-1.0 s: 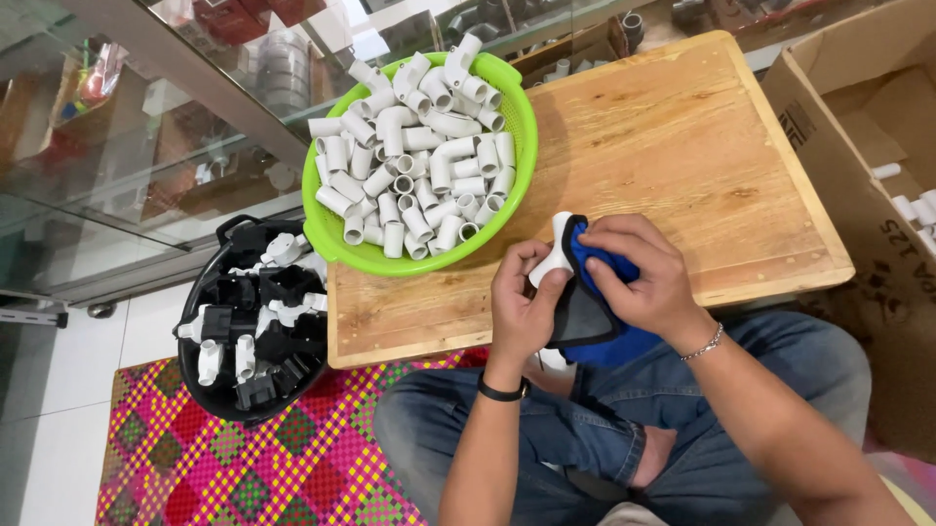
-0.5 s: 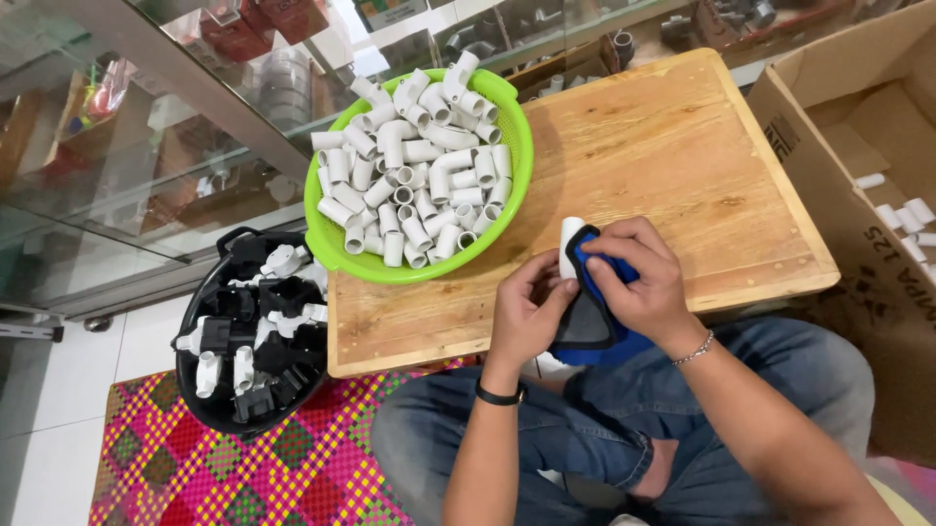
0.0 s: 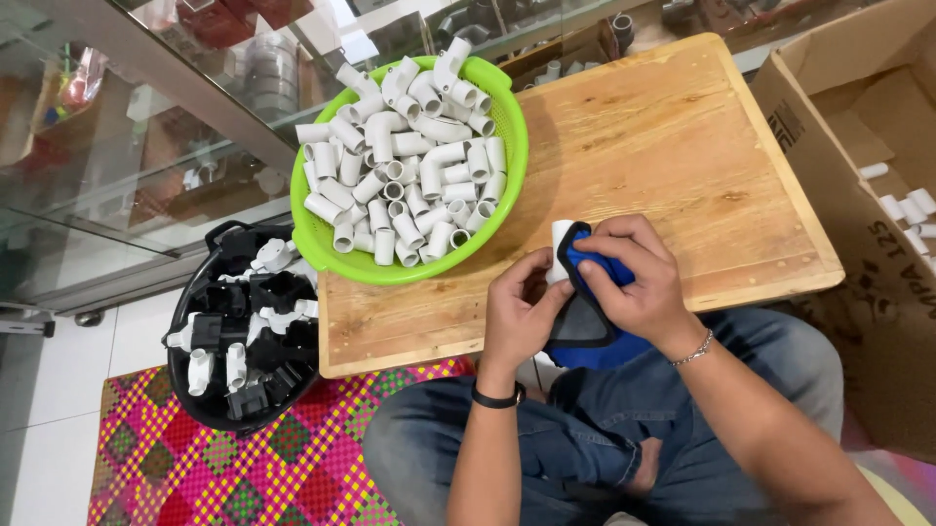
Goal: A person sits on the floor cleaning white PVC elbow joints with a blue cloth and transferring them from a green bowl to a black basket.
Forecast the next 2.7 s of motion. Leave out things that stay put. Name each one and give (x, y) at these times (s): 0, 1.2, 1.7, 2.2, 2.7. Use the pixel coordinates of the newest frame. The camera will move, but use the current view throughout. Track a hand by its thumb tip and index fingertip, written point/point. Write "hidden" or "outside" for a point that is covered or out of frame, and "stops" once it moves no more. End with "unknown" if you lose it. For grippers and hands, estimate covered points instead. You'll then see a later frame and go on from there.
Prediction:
left hand: (575, 285)/(565, 259) (561, 283)/(556, 261) (555, 275)/(547, 257) (567, 282)/(560, 268) (572, 297)/(564, 265)
right hand: (579, 258)/(574, 244) (573, 264)/(564, 258) (560, 280)/(558, 275) (575, 262)/(566, 251) (598, 259)/(589, 247)

